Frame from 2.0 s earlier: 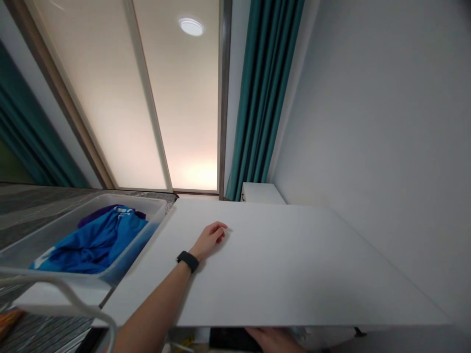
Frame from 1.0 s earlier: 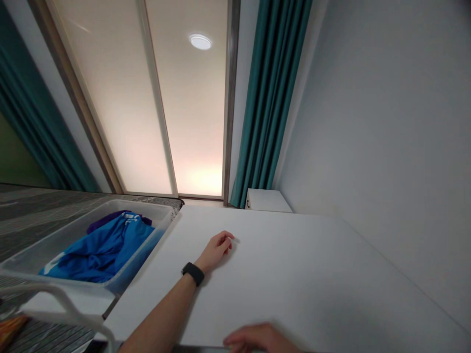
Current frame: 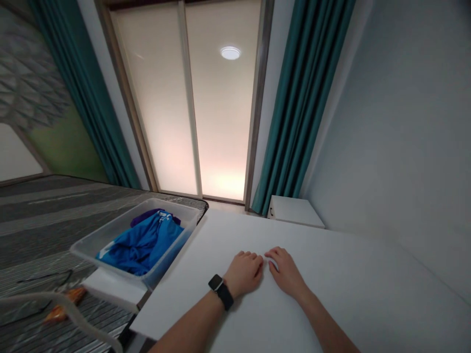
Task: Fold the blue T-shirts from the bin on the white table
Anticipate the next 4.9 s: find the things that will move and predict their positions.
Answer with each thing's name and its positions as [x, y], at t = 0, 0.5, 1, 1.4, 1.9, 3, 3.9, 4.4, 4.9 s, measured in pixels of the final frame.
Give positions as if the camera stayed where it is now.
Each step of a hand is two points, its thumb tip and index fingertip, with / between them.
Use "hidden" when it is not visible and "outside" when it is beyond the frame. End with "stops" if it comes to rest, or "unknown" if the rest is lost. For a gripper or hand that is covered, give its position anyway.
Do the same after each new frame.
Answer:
blue T-shirt with chest logos: [146, 242] [146, 242] [146, 242] [139, 246] [133, 236] [213, 206] [257, 252] [264, 258] [265, 254]
left hand: [259, 269]/[260, 269] [229, 270]/[231, 269] [144, 241]/[152, 234] [124, 245]/[123, 242] [131, 204]/[131, 215] [205, 178]/[214, 180] [254, 260]/[250, 229] [257, 283]/[257, 238] [247, 249]/[253, 238]
right hand: [272, 263]/[264, 258] [269, 264]/[263, 259] [217, 241]/[212, 239] [163, 236]/[157, 233] [158, 219]/[152, 216] unknown

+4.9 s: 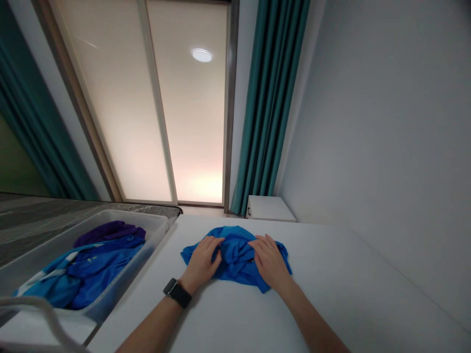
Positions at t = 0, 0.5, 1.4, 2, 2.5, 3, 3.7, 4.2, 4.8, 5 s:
blue T-shirt with chest logos: [235, 257] [245, 260] [247, 260] [248, 260] [247, 261] [248, 264] [244, 271] stops
left hand: [219, 254]/[226, 241] [226, 275]/[232, 250] [228, 269]/[227, 280] [226, 276]/[226, 254] [213, 257]/[211, 251] [233, 257]/[239, 244] [227, 254]/[230, 251] [227, 256]/[223, 240] [227, 264]/[222, 245] [227, 266]/[222, 245]
right hand: [259, 253]/[248, 243] [276, 244]/[271, 241] [255, 257]/[245, 249] [254, 221]/[252, 219] [259, 240]/[256, 233] [260, 255]/[256, 241] [257, 258]/[252, 247] [259, 255]/[259, 245] [226, 225]/[227, 220] [230, 219]/[235, 218]

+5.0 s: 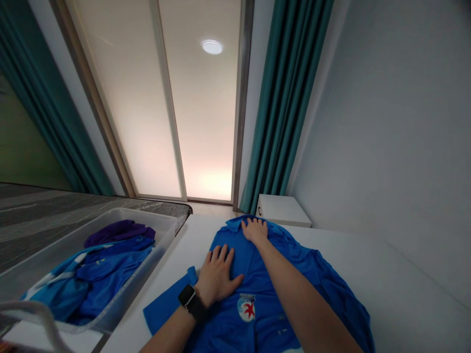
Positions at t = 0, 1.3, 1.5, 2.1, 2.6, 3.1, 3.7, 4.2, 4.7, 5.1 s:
blue T-shirt with chest logos: [257, 281] [254, 277] [257, 277] [263, 279] [256, 278] [255, 268] [257, 259] [261, 262] [261, 268] [264, 268]
left hand: [242, 276]/[235, 250] [231, 224]/[227, 218] [249, 242]/[248, 229] [258, 257]/[258, 241] [247, 237]/[247, 226] [244, 253]/[245, 238] [234, 261]/[237, 248] [217, 295]/[221, 289] [214, 305]/[221, 287] [208, 291]/[217, 283]
right hand: [243, 221]/[248, 219] [274, 263]/[273, 246] [275, 262]/[274, 246] [288, 229]/[287, 222] [282, 278]/[281, 257] [271, 256]/[275, 240] [293, 266]/[284, 263] [313, 320]/[302, 298] [329, 305]/[309, 292] [335, 317]/[319, 306]

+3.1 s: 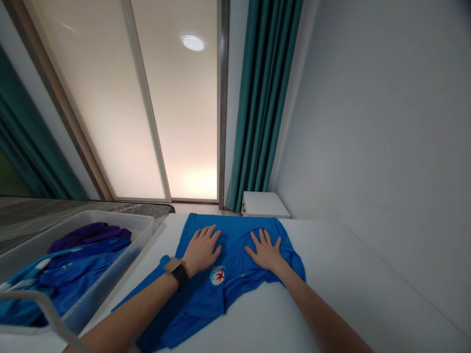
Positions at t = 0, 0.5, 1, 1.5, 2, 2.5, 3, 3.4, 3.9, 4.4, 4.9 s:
blue T-shirt with chest logos: [231, 259] [232, 250] [235, 252] [233, 257] [234, 257] [233, 247] [235, 208] [232, 243] [233, 256] [233, 256] [241, 263]
left hand: [220, 246]/[222, 233] [210, 254]/[214, 242] [191, 286]/[196, 280] [187, 295]/[195, 278] [179, 281]/[190, 274] [172, 274]/[189, 257] [191, 212]/[195, 201] [179, 268]/[190, 254] [181, 277]/[190, 262] [183, 289]/[193, 273] [178, 249]/[178, 242]
right hand: [246, 247]/[251, 232] [263, 253]/[256, 252] [278, 297]/[270, 280] [288, 281]/[276, 274] [291, 290]/[281, 284] [285, 273]/[274, 264] unknown

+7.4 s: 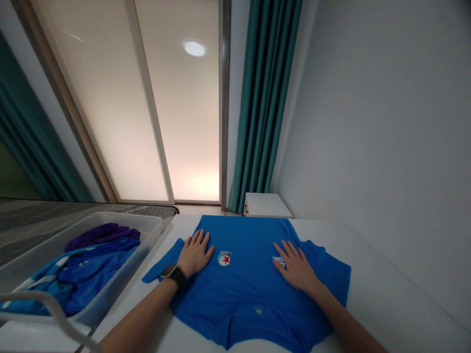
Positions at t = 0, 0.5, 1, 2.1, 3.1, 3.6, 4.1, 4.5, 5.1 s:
blue T-shirt with chest logos: [249, 272] [246, 271] [243, 269] [238, 266] [231, 266] [233, 264] [234, 263] [238, 264] [240, 258]
left hand: [213, 247]/[209, 233] [206, 231]/[206, 221] [207, 223]/[201, 215] [228, 230]/[224, 220] [252, 240]/[252, 229] [254, 234]/[254, 225] [249, 223]/[246, 215] [218, 217]/[218, 212] [188, 212]/[190, 211]
right hand: [273, 259]/[275, 244] [259, 251]/[259, 238] [259, 251]/[259, 238] [263, 256]/[265, 242] [272, 226]/[276, 219] [276, 229]/[281, 221] [277, 229]/[281, 222] [280, 225]/[282, 223] [289, 216]/[285, 214]

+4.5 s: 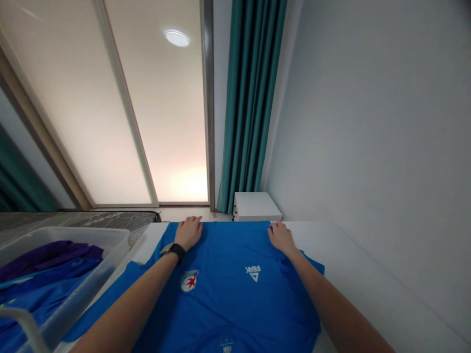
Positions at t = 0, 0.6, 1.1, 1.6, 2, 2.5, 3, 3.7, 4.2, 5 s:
blue T-shirt with chest logos: [223, 278] [225, 271] [225, 270] [225, 276] [222, 280] [221, 287] [223, 295] [222, 291] [221, 280] [219, 280]
left hand: [200, 225]/[201, 219] [164, 221]/[167, 219] [168, 225]/[172, 226] [159, 244]/[163, 243] [185, 263]/[188, 247] [183, 283]/[189, 258] [205, 327]/[213, 288] [237, 313]/[242, 287] [286, 279]/[287, 267] [303, 303]/[293, 265]
right hand: [269, 230]/[271, 227] [278, 219]/[274, 217] [275, 222]/[270, 219] [281, 240]/[277, 234] [251, 260]/[249, 245] [249, 282]/[248, 258] [237, 318]/[236, 279] [266, 296]/[263, 268] [307, 303]/[310, 279] [332, 286]/[331, 281]

